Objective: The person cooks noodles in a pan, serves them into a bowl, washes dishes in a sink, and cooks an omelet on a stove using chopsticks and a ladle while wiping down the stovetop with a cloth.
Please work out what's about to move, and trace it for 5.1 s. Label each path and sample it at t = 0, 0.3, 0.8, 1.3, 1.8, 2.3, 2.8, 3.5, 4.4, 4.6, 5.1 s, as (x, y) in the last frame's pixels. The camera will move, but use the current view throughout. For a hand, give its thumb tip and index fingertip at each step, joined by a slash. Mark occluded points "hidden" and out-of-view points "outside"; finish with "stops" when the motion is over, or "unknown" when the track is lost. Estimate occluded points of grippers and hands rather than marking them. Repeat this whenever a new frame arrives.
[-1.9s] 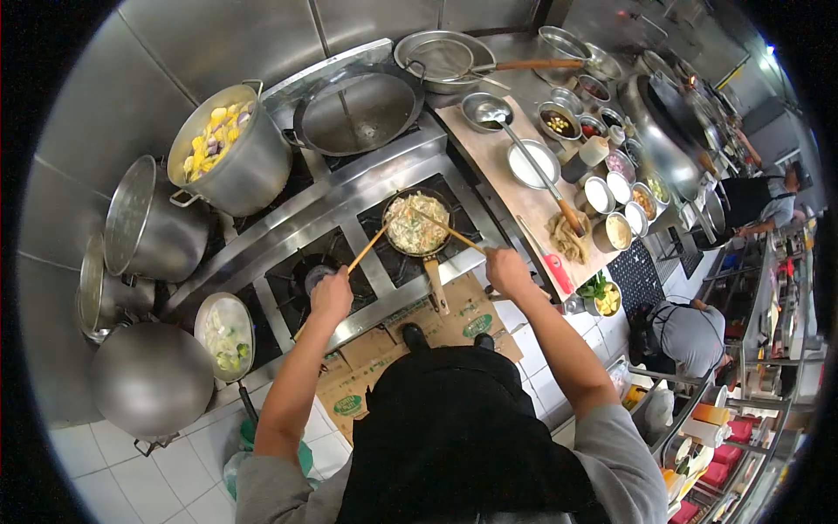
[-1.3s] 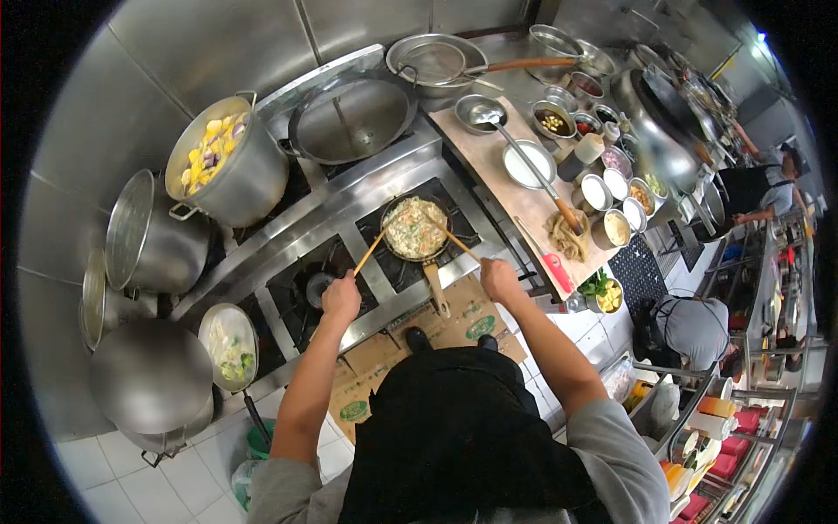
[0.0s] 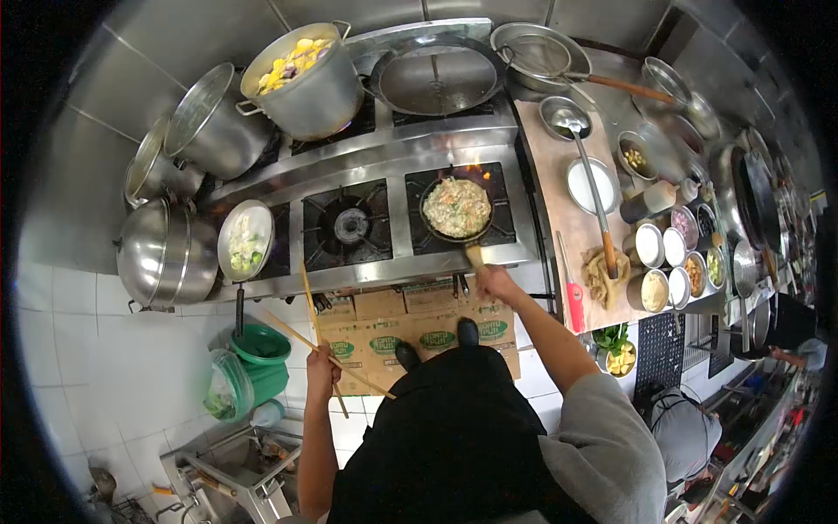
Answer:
long wooden chopstick: (317, 334) (301, 322) (286, 303) (273, 319) (247, 345) (300, 284) (407, 251) (381, 239) (373, 226) (372, 222) (398, 218)
long wooden chopstick: (330, 359) (312, 353) (281, 322) (268, 342) (249, 366) (297, 330) (404, 280) (500, 264) (492, 256) (507, 246) (500, 268)
black frying pan with wooden handle: (456, 210) (456, 210) outside (434, 23) (454, 230) (457, 206) stops
vegetable omelet: (456, 208) (456, 211) outside (419, 22) (451, 234) (457, 206) (462, 203) (450, 199) stops
left hand: (323, 341)/(329, 356) (308, 339)/(316, 354) (293, 321)/(299, 339) (280, 344)/(289, 360) (252, 359)/(259, 375) (313, 324)/(318, 335) (414, 272)/(416, 286) (368, 252)/(370, 247) (358, 236)/(359, 233) (356, 235)/(358, 231) (388, 226)/(393, 216)
right hand: (481, 271)/(481, 273) (475, 265)/(477, 274) (552, 65)/(565, 89) (484, 93)/(489, 114) (470, 289)/(472, 302) (470, 264)/(475, 276) (469, 278)/(471, 270) (512, 282)/(514, 278) (499, 265)/(494, 244) (511, 265)/(507, 244) (503, 286)/(501, 270)

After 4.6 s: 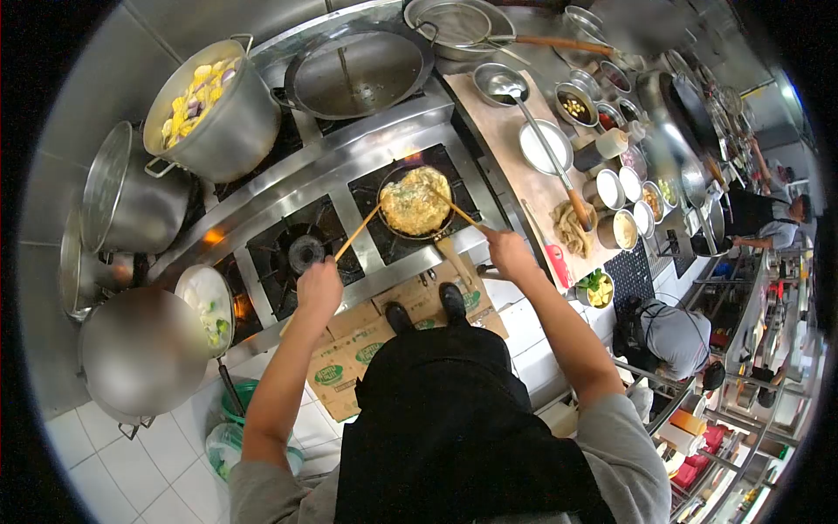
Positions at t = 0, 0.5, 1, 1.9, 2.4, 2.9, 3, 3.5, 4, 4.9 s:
long wooden chopstick: (342, 252) (364, 236) (334, 266) (350, 247) (377, 259) (347, 268) (340, 273) (332, 265) (333, 259) (366, 245)
long wooden chopstick: (484, 231) (487, 256) (504, 239) (492, 220) (518, 218) (518, 217) (515, 226) (496, 237) (505, 236) (516, 256)
left hand: (330, 271)/(329, 266) (358, 249)/(358, 236) (325, 281)/(325, 280) (344, 258)/(342, 255) (370, 268)/(367, 271) (339, 278)/(336, 283) (333, 283)/(331, 287) (321, 276)/(320, 279) (327, 272)/(325, 271) (364, 251)/(360, 252)
right hand: (494, 249)/(483, 229) (497, 273)/(489, 257) (517, 255)/(501, 238) (502, 237)/(493, 221) (532, 228)/(518, 218) (538, 228)/(521, 221) (534, 234)/(516, 227) (513, 243)/(495, 236) (524, 248)/(508, 238) (527, 276)/(516, 261)

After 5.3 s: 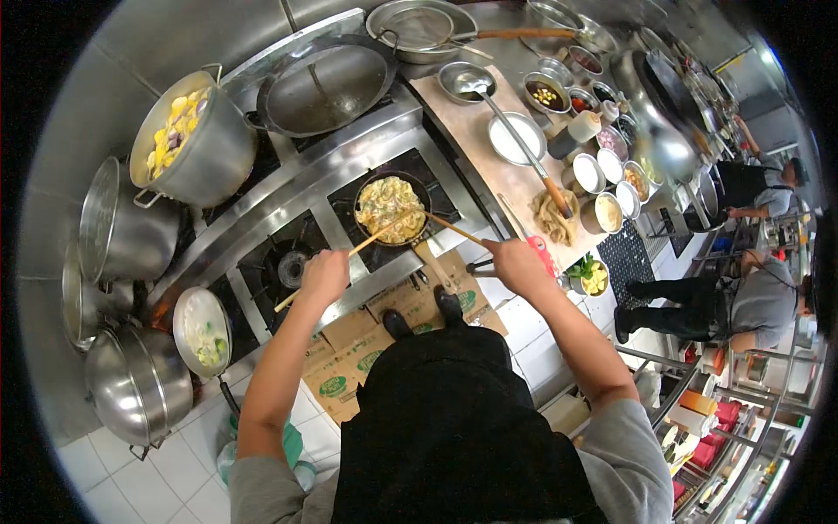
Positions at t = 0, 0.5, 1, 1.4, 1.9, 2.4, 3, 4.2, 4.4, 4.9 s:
long wooden chopstick: (348, 254) (322, 272) (317, 254) (319, 258) (336, 248) (323, 273) (327, 282) (321, 260) (319, 261) (323, 279)
long wooden chopstick: (484, 244) (484, 233) (455, 218) (445, 222) (479, 244) (457, 250) (474, 254) (476, 228) (475, 236) (466, 271)
left hand: (341, 260)/(337, 263) (315, 279)/(315, 280) (313, 263)/(312, 265) (314, 271)/(312, 272) (339, 251)/(335, 252) (315, 288)/(314, 289) (321, 289)/(320, 294) (314, 270)/(314, 273) (313, 271)/(313, 273) (313, 296)/(314, 297)
right hand: (498, 260)/(486, 245) (490, 245)/(474, 231) (471, 229)/(458, 216) (467, 235)/(454, 221) (487, 261)/(477, 241) (466, 259)/(453, 244) (487, 261)/(469, 252) (490, 242)/(478, 231) (486, 247)/(473, 235) (482, 288)/(474, 272)

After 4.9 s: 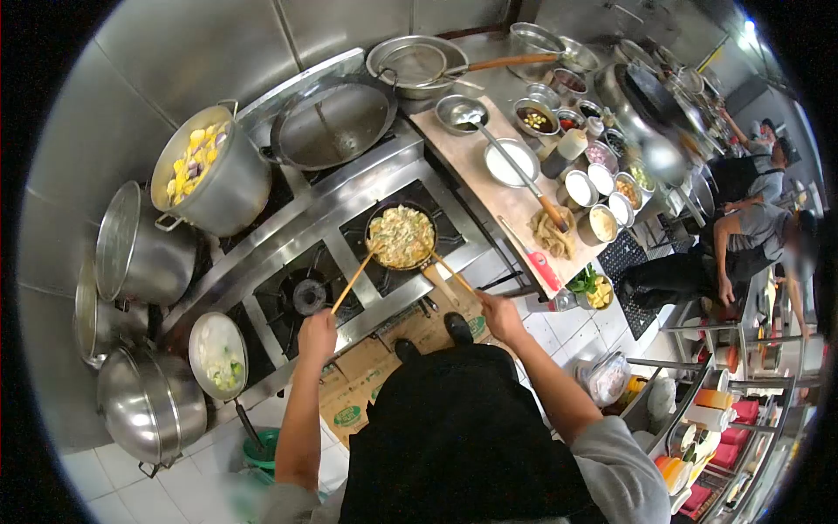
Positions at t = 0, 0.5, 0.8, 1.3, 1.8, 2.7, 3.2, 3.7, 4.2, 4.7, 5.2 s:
long wooden chopstick: (339, 300) (383, 285) (388, 322) (400, 386) (402, 414) (348, 418) (346, 387) (343, 397) (282, 485) (232, 431) (231, 431)
long wooden chopstick: (473, 291) (524, 226) stops
steel ladle with wooden handle: (515, 166) (520, 164) (510, 160) (428, 141) (421, 138) (473, 254) (469, 264) (513, 160) (302, 349) (241, 375) (235, 366)
left hand: (330, 316)/(330, 317) (380, 320)/(387, 320) (394, 360)/(397, 364) (421, 413)/(424, 412) (426, 442)/(431, 440) (362, 457)/(366, 456) (368, 431)/(372, 426) (377, 425)/(380, 429) (285, 479)/(292, 474) (249, 438)/(250, 431) (252, 442)/(252, 435)
right hand: (488, 303)/(480, 289) (551, 222)/(554, 205) (537, 201)/(537, 180) (459, 163)/(450, 162) (456, 161)/(456, 167) (514, 312)/(515, 287) (505, 315)/(505, 295) (537, 212)/(538, 194) (361, 365)/(344, 353) (274, 399)/(262, 380) (257, 394)/(245, 376)

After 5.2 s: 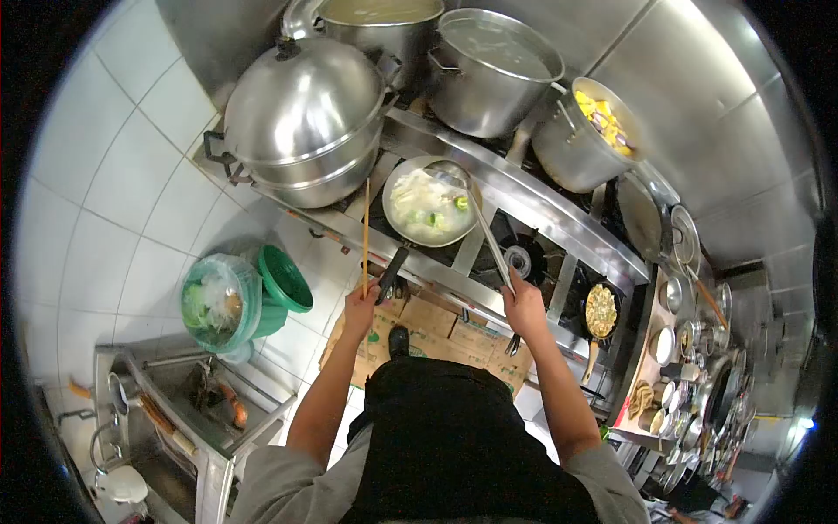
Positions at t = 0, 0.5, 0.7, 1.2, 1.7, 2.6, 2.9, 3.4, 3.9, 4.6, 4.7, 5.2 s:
long wooden chopstick: (365, 255) (361, 258) (363, 256) (364, 253) (364, 252) (358, 254) (338, 254) (472, 203) (573, 344) (645, 356) (643, 360) (632, 371)
steel ladle with wooden handle: (491, 245) (499, 261) (488, 254) (475, 260) (495, 243) (499, 244) (482, 266) (546, 298) (671, 356) (661, 352) stops
left hand: (377, 288)/(377, 282) (375, 289)/(376, 283) (377, 291)/(376, 283) (377, 295)/(376, 284) (376, 293)/(376, 281) (370, 290)/(371, 285) (349, 295)/(353, 293) (498, 294)/(500, 292) (590, 388)/(585, 387) (655, 386)/(651, 385) (647, 391)/(642, 390) (523, 406)/(514, 405)
right hand: (504, 290)/(511, 269) (518, 307)/(523, 286) (504, 292)/(508, 271) (494, 288)/(493, 291) (518, 291)/(521, 271) (516, 293)/(520, 276) (500, 311)/(507, 288) (556, 360)/(548, 344) (660, 386)/(669, 379) (641, 413)/(644, 404) (634, 414)/(638, 407) (640, 407)/(647, 405)

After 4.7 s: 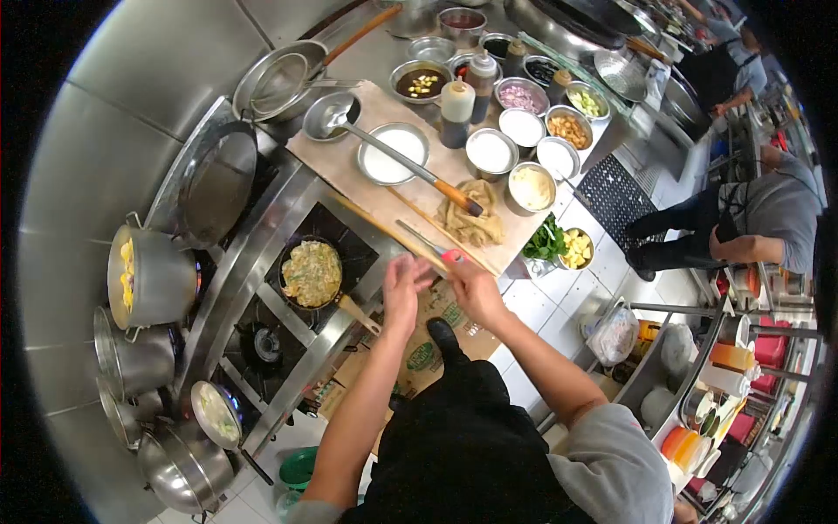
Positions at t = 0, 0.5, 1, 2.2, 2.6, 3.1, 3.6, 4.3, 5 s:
long wooden chopstick: (380, 227) (418, 221) (418, 221) (418, 221) (418, 221) (418, 221) (418, 221) (418, 221) hidden
tan wiping cloth: (471, 215) (464, 209) (358, 362) (370, 300) (382, 244) (341, 207) (331, 336) (237, 271) (252, 290)
left hand: (410, 261)/(413, 259) (389, 408)/(387, 411) (357, 444)/(356, 446) (326, 457)/(328, 454) (358, 460)/(362, 468) (362, 446)/(365, 452) (341, 488)/(344, 490) (324, 495)/(331, 497) (247, 462)/(251, 459)
right hand: (453, 283)/(447, 269) (482, 224)/(485, 206) (378, 381)/(368, 363) (363, 322)/(356, 307) (391, 255)/(375, 247) (349, 221)/(336, 210) (330, 355)/(324, 346) (243, 288)/(240, 277) (255, 299)/(258, 293)

